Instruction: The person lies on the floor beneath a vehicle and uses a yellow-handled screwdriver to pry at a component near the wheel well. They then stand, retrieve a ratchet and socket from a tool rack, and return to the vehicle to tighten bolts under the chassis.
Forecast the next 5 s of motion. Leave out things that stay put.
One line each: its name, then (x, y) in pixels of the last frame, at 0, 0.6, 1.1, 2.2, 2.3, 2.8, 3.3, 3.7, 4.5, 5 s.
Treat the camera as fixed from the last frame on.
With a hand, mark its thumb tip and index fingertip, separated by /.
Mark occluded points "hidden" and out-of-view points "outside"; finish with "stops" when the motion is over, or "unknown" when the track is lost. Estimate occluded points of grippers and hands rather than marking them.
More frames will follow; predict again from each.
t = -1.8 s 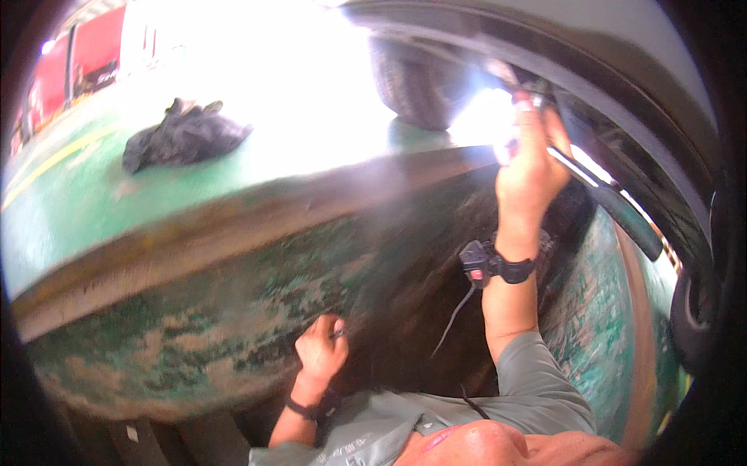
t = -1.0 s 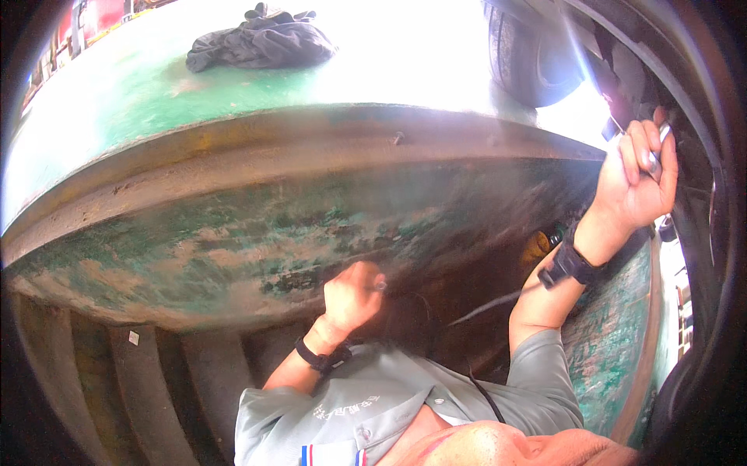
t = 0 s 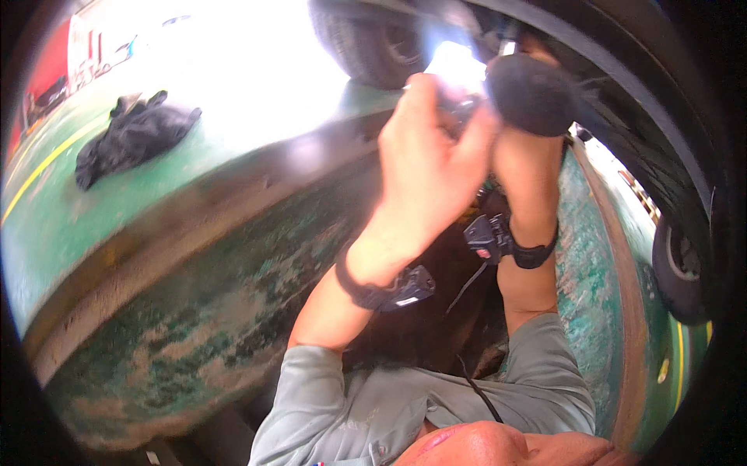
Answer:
ratchet with dark green grip and chrome socket: (525, 84) (410, 53) (427, 89) (461, 73) (424, 64) (457, 55) (400, 67) (423, 86) (410, 56) (410, 76)
small double-ended ring wrench: (453, 120) (422, 77) (479, 105) (447, 122) (457, 126) (454, 102) (400, 109) (460, 100) (450, 125) (445, 93)
left hand: (491, 115)/(461, 102) (456, 52)/(476, 65) (506, 87)/(490, 72) (439, 51)/(479, 68) (451, 49)/(484, 64) (439, 43)/(485, 62) (413, 66)/(450, 76) (486, 82)/(486, 71) (434, 48)/(458, 60) (476, 73)/(471, 63)
right hand: (487, 76)/(509, 60) (519, 73)/(491, 39) (525, 54)/(495, 53) (507, 41)/(464, 37) (510, 39)/(474, 37) (533, 43)/(488, 32) (501, 84)/(460, 61) (503, 57)/(470, 49) (514, 48)/(479, 41) (505, 45)/(476, 33)

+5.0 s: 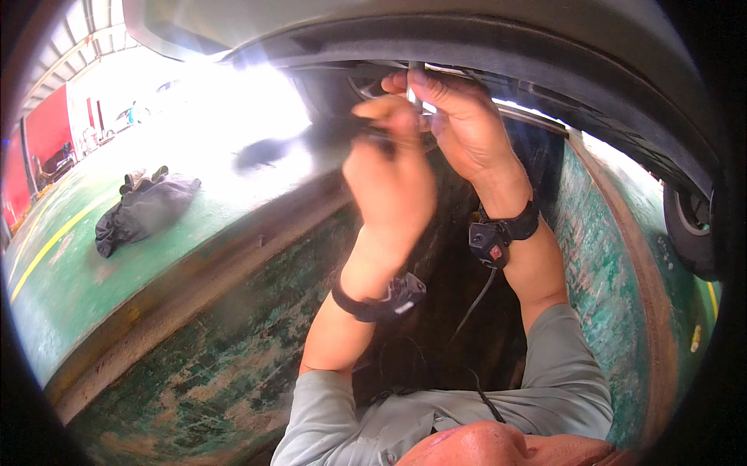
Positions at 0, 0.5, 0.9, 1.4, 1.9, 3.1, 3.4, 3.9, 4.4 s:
ratchet with dark green grip and chrome socket: (344, 134) (463, 146) (334, 122) (374, 118) (388, 120) (371, 118) (327, 139) (384, 117) (384, 112)
small double-ended ring wrench: (378, 140) (365, 137) (353, 134) (401, 162) (404, 172) (400, 164) (364, 141) (406, 148) (421, 142)
left hand: (401, 114)/(396, 105) (424, 138)/(421, 105) (383, 106)/(404, 103) (357, 100)/(397, 95) (353, 99)/(395, 99) (353, 97)/(397, 99) (376, 103)/(400, 106) (374, 93)/(414, 98) (382, 87)/(417, 89)
right hand: (422, 76)/(397, 74) (416, 77)/(395, 80) (421, 71)/(390, 80) (419, 73)/(391, 87) (427, 77)/(396, 92) (420, 73)/(394, 92) (410, 75)/(403, 80) (431, 77)/(411, 82) (428, 66)/(403, 83)

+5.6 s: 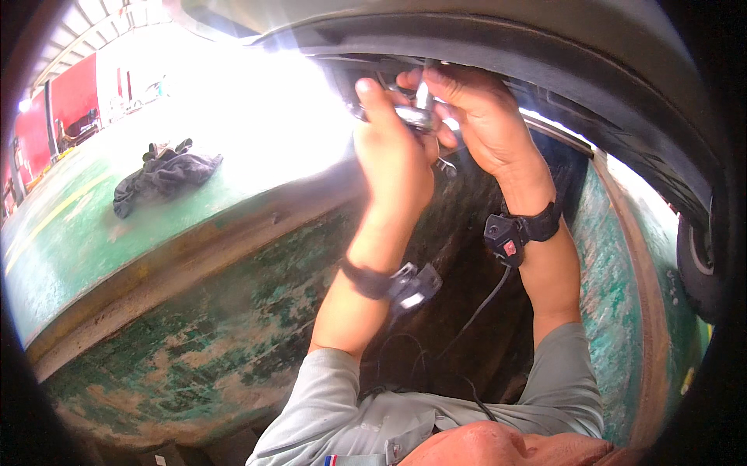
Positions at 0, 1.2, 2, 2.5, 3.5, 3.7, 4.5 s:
ratchet with dark green grip and chrome socket: (364, 113) (346, 131) (343, 111) (347, 112) (347, 115) (348, 116) (342, 135)
small double-ended ring wrench: (409, 142) (389, 128) (395, 137) (402, 141) (401, 141) (402, 141) (389, 154)
left hand: (382, 83)/(409, 96) (393, 93)/(419, 106) (365, 85)/(414, 109) (364, 85)/(416, 108) (361, 88)/(414, 109) (365, 87)/(411, 111) (354, 104)/(400, 122)
right hand: (427, 74)/(411, 84) (428, 77)/(404, 85) (431, 68)/(406, 69) (437, 68)/(400, 72) (439, 72)/(405, 73) (436, 74)/(405, 71) (452, 61)/(408, 63)

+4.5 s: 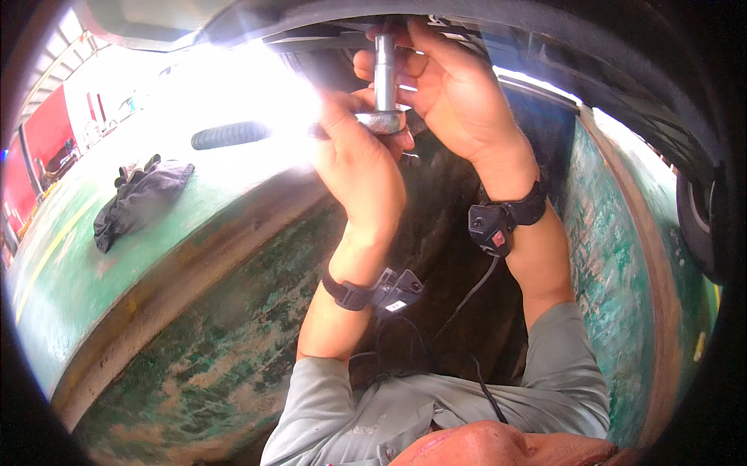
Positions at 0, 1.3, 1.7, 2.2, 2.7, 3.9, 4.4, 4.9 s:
ratchet with dark green grip and chrome socket: (306, 128) (603, 193) (620, 181) (611, 182) (623, 183) (634, 182) (617, 168) (629, 181)
small double-ended ring wrench: (364, 142) (620, 200) (634, 188) (635, 195) (647, 193) (499, 201) (542, 156) (579, 171)
left hand: (314, 90)/(372, 103) (666, 195)/(665, 179) (673, 175)/(676, 168) (673, 179)/(679, 176) (687, 199)/(688, 186) (512, 170)/(524, 185) (553, 107)/(563, 128) (587, 159)/(588, 178)
right hand: (426, 24)/(373, 34) (656, 225)/(666, 203) (681, 202)/(680, 197) (683, 187)/(674, 176) (697, 188)/(682, 180) (665, 171)/(666, 168) (671, 179)/(672, 186) (665, 179)/(677, 194)

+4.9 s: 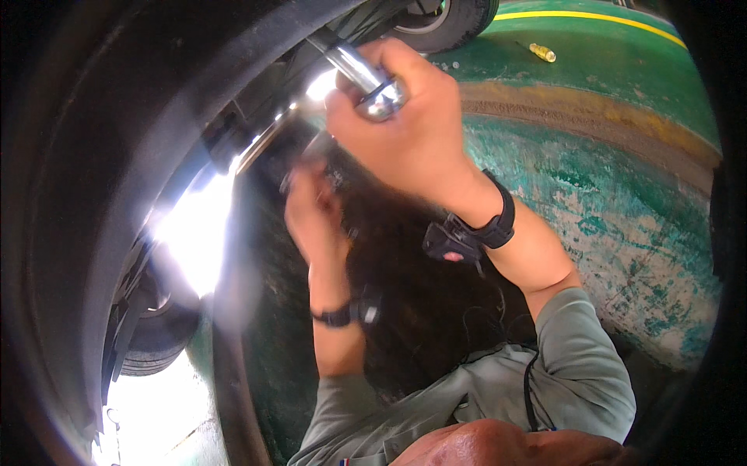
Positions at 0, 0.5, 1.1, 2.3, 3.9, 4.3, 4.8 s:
ratchet with dark green grip and chrome socket: (330, 137) (357, 138) (313, 163) (347, 154) (380, 133) (357, 111) (334, 121)
small double-ended ring wrench: (310, 182) (294, 356) (313, 353) (341, 256) (344, 258) (325, 177) (379, 155)
left hand: (301, 169)/(323, 172) (263, 342)/(282, 338) (293, 336)/(304, 334) (335, 224)/(366, 190) (341, 223)/(363, 202) (286, 151)/(360, 105) (327, 99)/(343, 87)
right hand: (327, 104)/(351, 89) (314, 103)/(327, 94) (327, 81)/(340, 71) (325, 99)/(337, 97) (333, 83)/(363, 69) (330, 82)/(355, 83) (331, 60)/(331, 93)

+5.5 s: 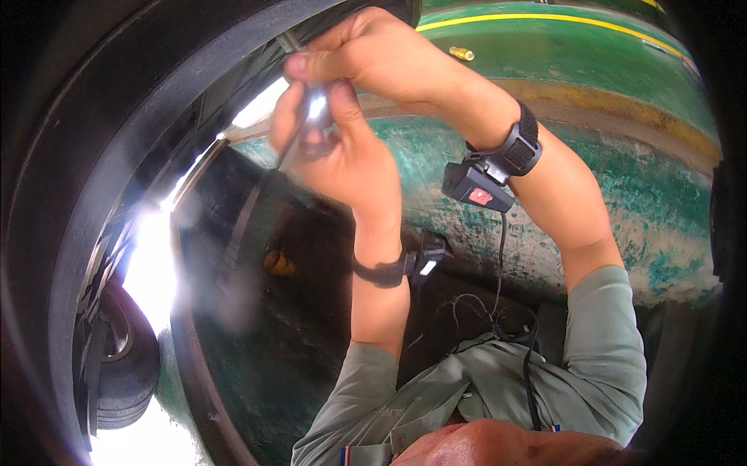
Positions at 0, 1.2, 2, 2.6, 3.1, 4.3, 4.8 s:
ratchet with dark green grip and chrome socket: (280, 163) (339, 121) (278, 118) (281, 118) (334, 118) (308, 117) (253, 161)
small double-ended ring wrench: (313, 142) (362, 150) (319, 136) (287, 140) (365, 139) (329, 138) (291, 147)
left hand: (341, 86)/(302, 81) (279, 81)/(317, 62) (248, 111)/(289, 103) (266, 99)/(313, 77) (301, 74)/(323, 68) (270, 86)/(294, 91) (251, 108)/(292, 100)
right hand: (291, 69)/(306, 83) (295, 61)/(304, 73) (275, 80)/(300, 84) (299, 73)/(327, 86) (292, 72)/(308, 79) (268, 87)/(295, 87) (280, 84)/(302, 86)

